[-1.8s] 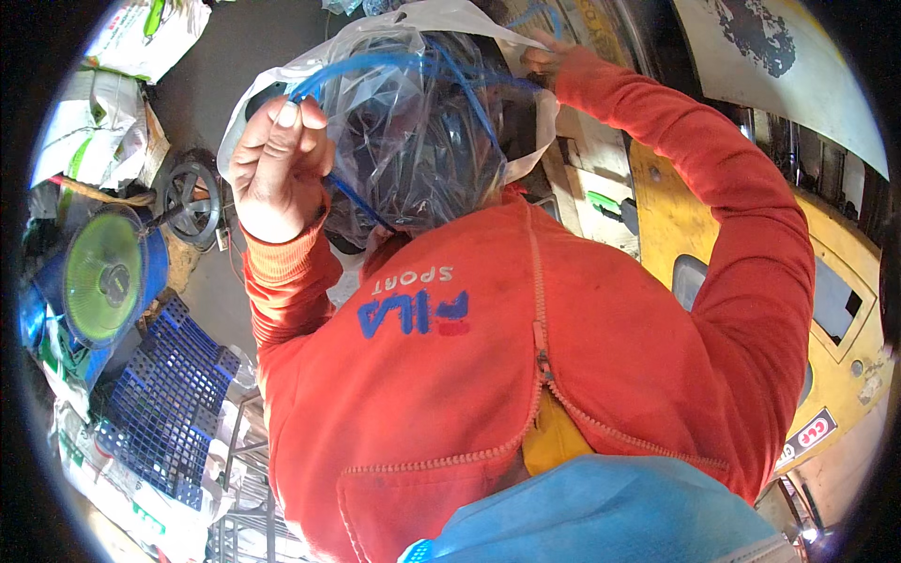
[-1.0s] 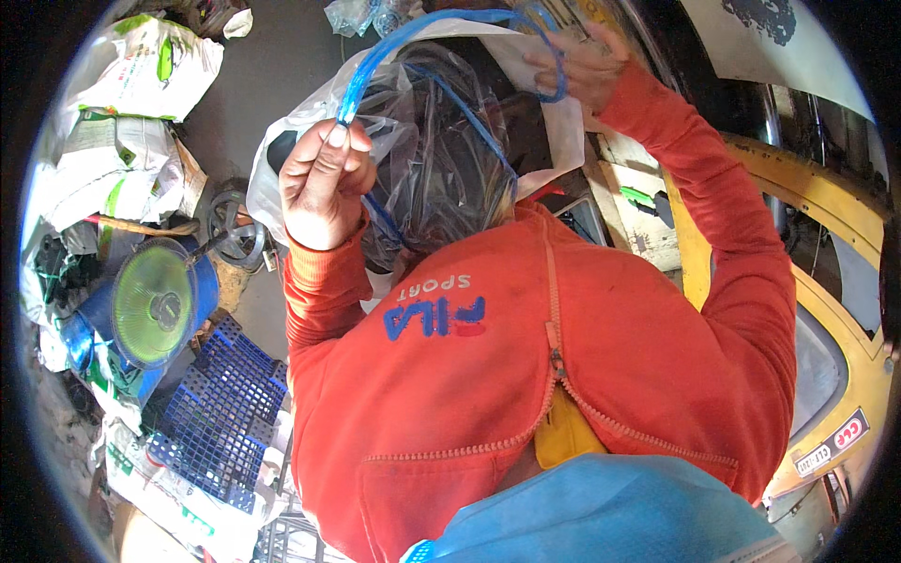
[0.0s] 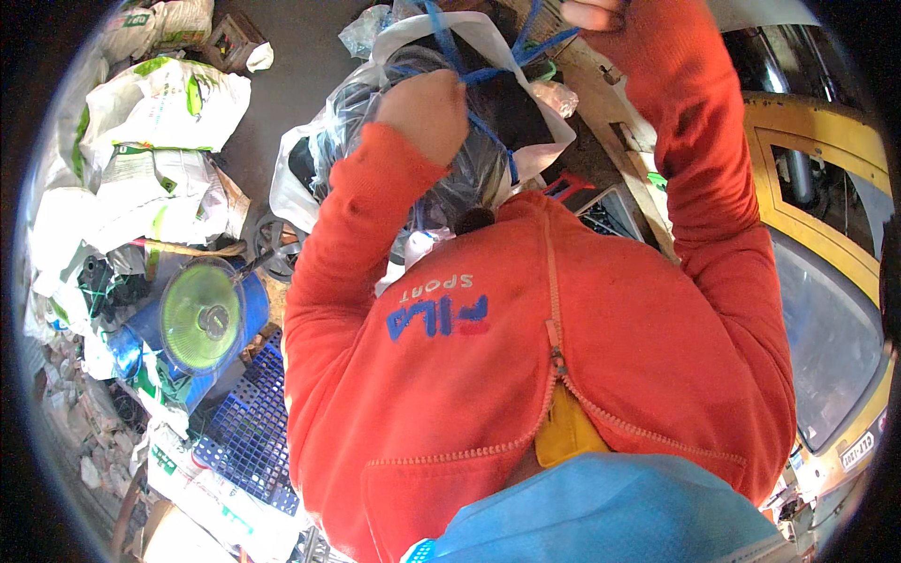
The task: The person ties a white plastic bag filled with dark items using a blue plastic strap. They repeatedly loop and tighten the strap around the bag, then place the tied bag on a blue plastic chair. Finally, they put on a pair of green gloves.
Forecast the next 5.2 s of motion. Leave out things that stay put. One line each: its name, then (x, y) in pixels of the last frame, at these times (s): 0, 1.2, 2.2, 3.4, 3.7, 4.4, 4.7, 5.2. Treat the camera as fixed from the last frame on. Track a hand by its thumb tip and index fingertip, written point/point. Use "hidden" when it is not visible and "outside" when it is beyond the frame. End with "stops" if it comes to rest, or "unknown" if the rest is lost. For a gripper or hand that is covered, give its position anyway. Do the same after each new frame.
blue plastic strap: (486, 75) (545, 36) (480, 94) (479, 135) (466, 144) (360, 214) (287, 221) (300, 229)
white sack of dark parts: (443, 148) (443, 148) (443, 148) (443, 148) (443, 148) (406, 185) (416, 218) (417, 226)
small black cutter: (668, 190) (668, 190) (668, 190) (666, 183) (656, 212) (353, 264) hidden hidden
left hand: (456, 89)/(451, 95) (523, 47)/(519, 27) outside/(485, 38) outside/(396, 2) (167, 173)/(182, 178) (333, 229)/(323, 230) (333, 235)/(332, 237) (336, 240)/(342, 245)

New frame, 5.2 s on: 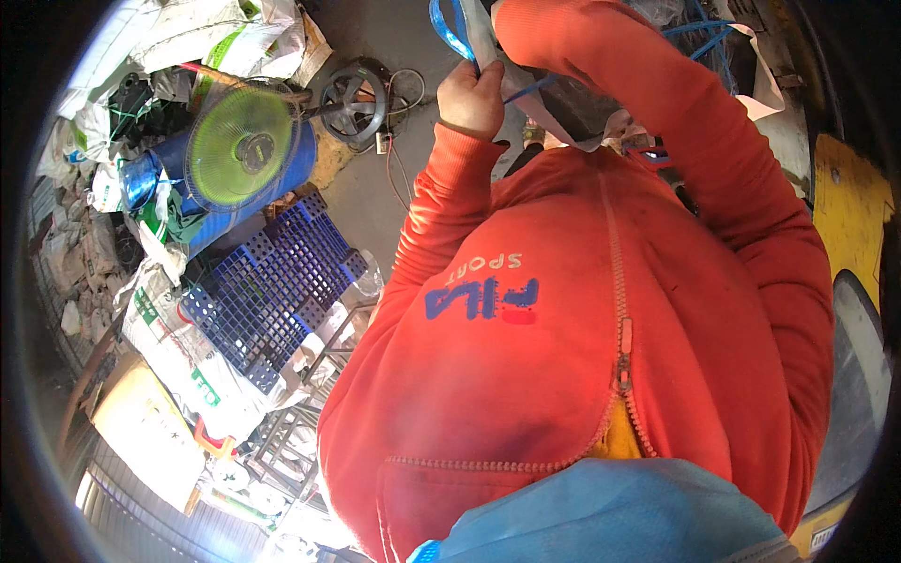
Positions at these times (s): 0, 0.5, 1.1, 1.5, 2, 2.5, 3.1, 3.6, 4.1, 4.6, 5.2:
blue plastic strap: (450, 38) (445, 37) (549, 61) (559, 12) (569, 54) (603, 62) (543, 20) (577, 96) (571, 94) (539, 84) (531, 96)
white sack of dark parts: (591, 99) (590, 106) (590, 60) (593, 39) (620, 46) (620, 46) (602, 36) (553, 32) (550, 39) (548, 38) (529, 67)
small black cutter: hidden hidden (780, 126) (776, 223) (779, 219) (783, 213) stops
left hand: (494, 67)/(493, 78) (494, 63)/(503, 68) (480, 78)/(478, 57) (449, 50)/(449, 56) (459, 61)/(471, 62) (520, 93)/(515, 71) (537, 82)/(529, 82) (556, 91)/(549, 83) (556, 96)/(551, 84) (509, 78)/(537, 76) (466, 93)/(472, 90)
right hand: (528, 49)/(509, 37) (516, 63)/(495, 50) (768, 149)/(772, 116) (779, 217)/(772, 219) (805, 172)/(815, 169) (750, 47)/(723, 27) (547, 49)/(540, 41) (543, 89)/(545, 78) (557, 89)/(553, 80) (546, 109)/(549, 102) (487, 67)/(472, 68)

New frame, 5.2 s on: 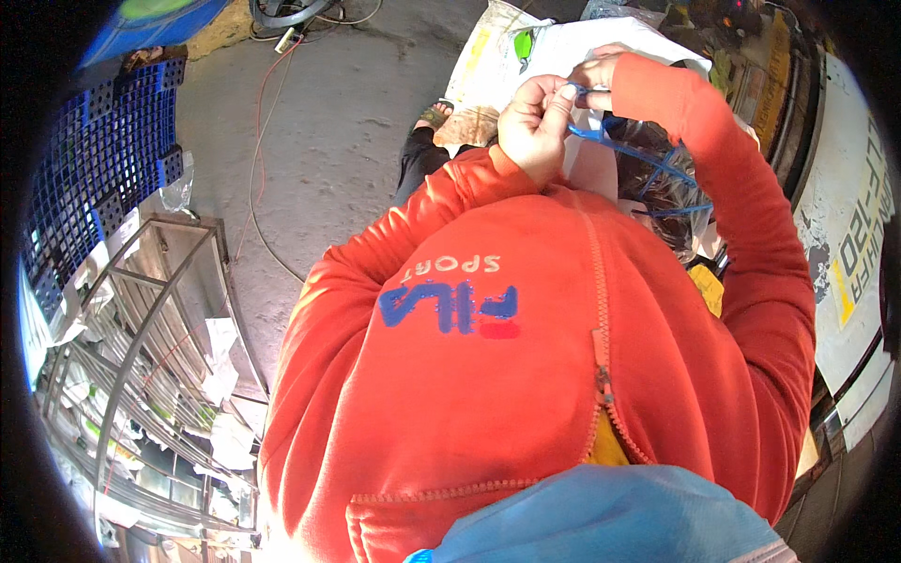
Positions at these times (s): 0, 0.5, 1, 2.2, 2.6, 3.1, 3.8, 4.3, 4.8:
blue plastic strap: (605, 141) (696, 98) (695, 166) (717, 191) (752, 201) (779, 178) (707, 170) (700, 133) (699, 115)
white sack of dark parts: (619, 120) (675, 170) (638, 139) (613, 111) (604, 93) stops
yellow sliding machine door: (688, 412) (688, 412) (688, 412) (688, 412) (688, 412) (688, 412) (688, 412) (675, 368) (707, 406)
left hand: (568, 90)/(572, 92) (645, 129)/(660, 100) (688, 106)/(682, 125) (727, 170)/(717, 180) (739, 208)/(729, 219) (768, 188)/(755, 193) (696, 165)/(684, 157) (696, 123)/(679, 113) (687, 106)/(671, 96)
right hand: (582, 82)/(565, 68) (768, 147)/(764, 120) (713, 198)/(723, 185) (664, 164)/(663, 156) (657, 170)/(647, 160) (720, 212)/(716, 195) (626, 309)/(624, 295) (570, 474)/(556, 473) (598, 448)/(592, 449)

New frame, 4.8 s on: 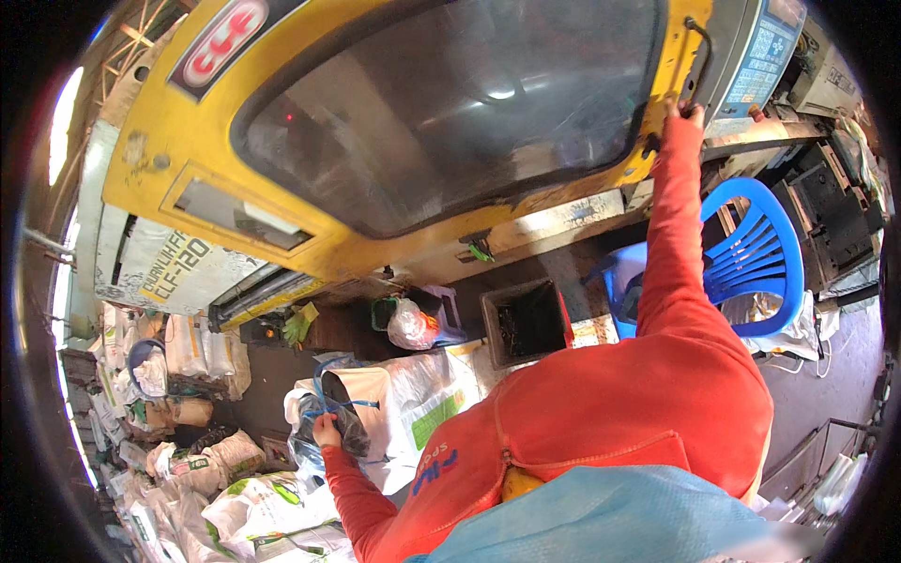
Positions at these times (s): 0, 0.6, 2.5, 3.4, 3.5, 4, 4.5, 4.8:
blue plastic strap: (321, 394) (317, 414) (311, 419) (311, 415) (309, 414) (319, 400) stops
yellow sliding machine door: (415, 120) (311, 189) (311, 189) (311, 189) (311, 189) (266, 231) (304, 193) (377, 165)
left hand: (325, 412)/(333, 419) (326, 421)/(333, 428) (311, 426)/(314, 431) (305, 420)/(311, 428) (308, 420)/(312, 426) (323, 410)/(329, 418) stops
right hand: (668, 102)/(679, 104) (538, 22)/(530, 22) (715, 280)/(723, 282) (709, 307)/(719, 310) (710, 300)/(721, 305) (395, 240)/(403, 179) (463, 179)/(466, 166) (605, 110)/(598, 123)

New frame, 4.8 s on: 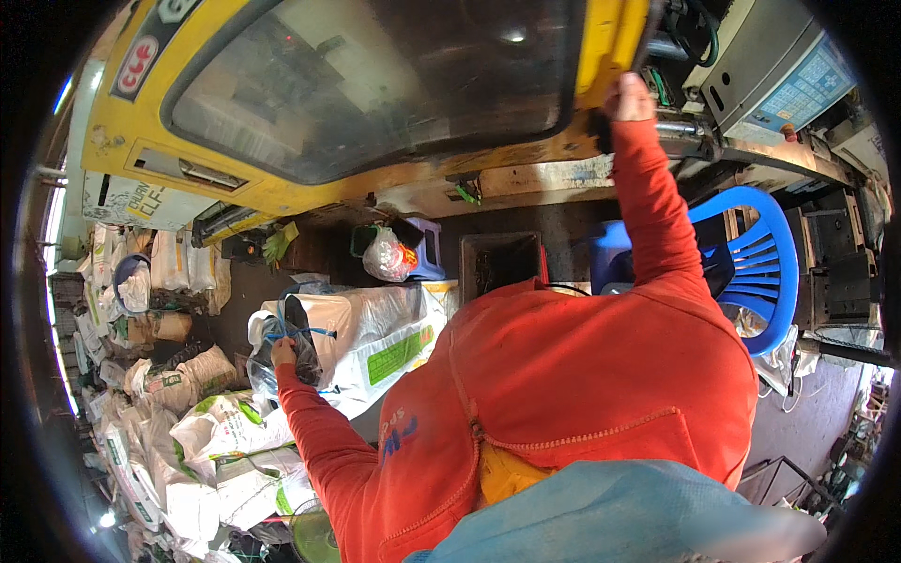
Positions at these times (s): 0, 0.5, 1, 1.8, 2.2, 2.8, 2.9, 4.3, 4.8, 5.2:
blue plastic strap: (282, 324) (278, 331) (291, 319) (288, 331) (295, 321) (297, 310) (298, 310) (291, 325) (292, 318) (293, 312)
white sack of dark parts: (338, 345) (338, 345) (338, 345) (355, 342) (341, 351) (330, 354) (322, 354) (294, 364) (311, 358) (295, 357)
yellow sliding machine door: (359, 91) (509, 89) (478, 112) stops
left hand: (284, 336)/(290, 344) (288, 339)/(290, 347) (294, 332)/(301, 338) (286, 342)/(294, 340) (298, 332)/(299, 330) (300, 320)/(300, 331) (301, 319)/(302, 329) (297, 337)/(293, 337) (298, 340)/(298, 343) (300, 336)/(300, 338)
right hand: (623, 74)/(612, 86) (767, 106)/(757, 107) (682, 133)/(687, 132) (317, 282)/(319, 277) (309, 286)/(307, 282) (311, 283)/(306, 282) (300, 286)/(293, 286) (280, 298)/(276, 295) (317, 283)/(314, 277) (307, 288)/(303, 285)

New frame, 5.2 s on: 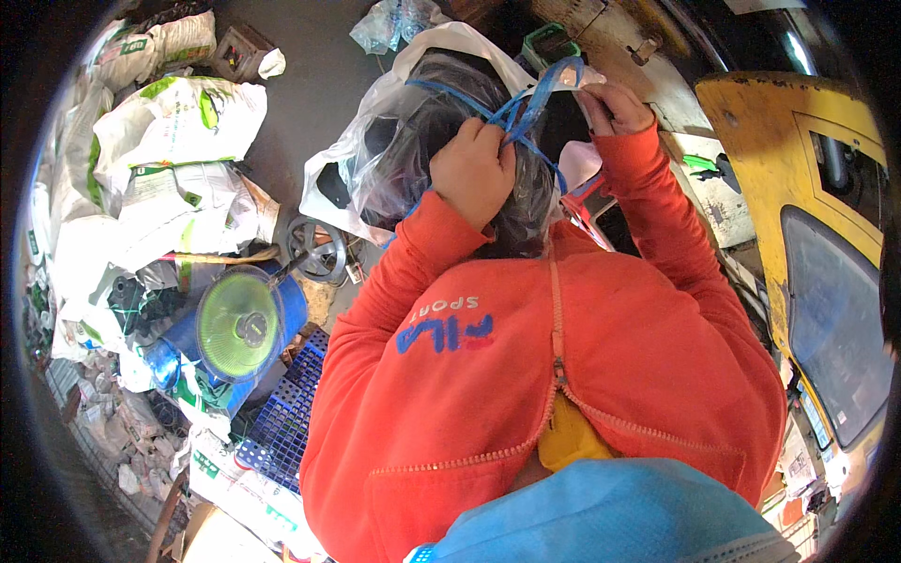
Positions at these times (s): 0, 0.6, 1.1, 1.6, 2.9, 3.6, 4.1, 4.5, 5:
blue plastic strap: (532, 101) (543, 82) (479, 93) (483, 57) (494, 98) (506, 111) (506, 116) (491, 109) (439, 189)
white sack of dark parts: (443, 141) (446, 137) (461, 148) (452, 146) (439, 129) (442, 135) (433, 137) (431, 139) (448, 173)
left hand: (511, 142)/(500, 139) (547, 110)/(516, 92) (488, 123)/(474, 88) (509, 106)/(493, 108) (555, 149)/(548, 119) (565, 156)/(562, 118) (570, 152)/(559, 122) (557, 150)/(556, 139) (368, 243)/(361, 231)
right hand: (584, 101)/(585, 91) (567, 91)/(570, 83) (577, 101)/(573, 90) (562, 90)/(568, 84) (569, 91)/(573, 84) (578, 98)/(581, 86) (579, 118)/(592, 123) (563, 122)/(573, 123) (566, 115)/(564, 100)

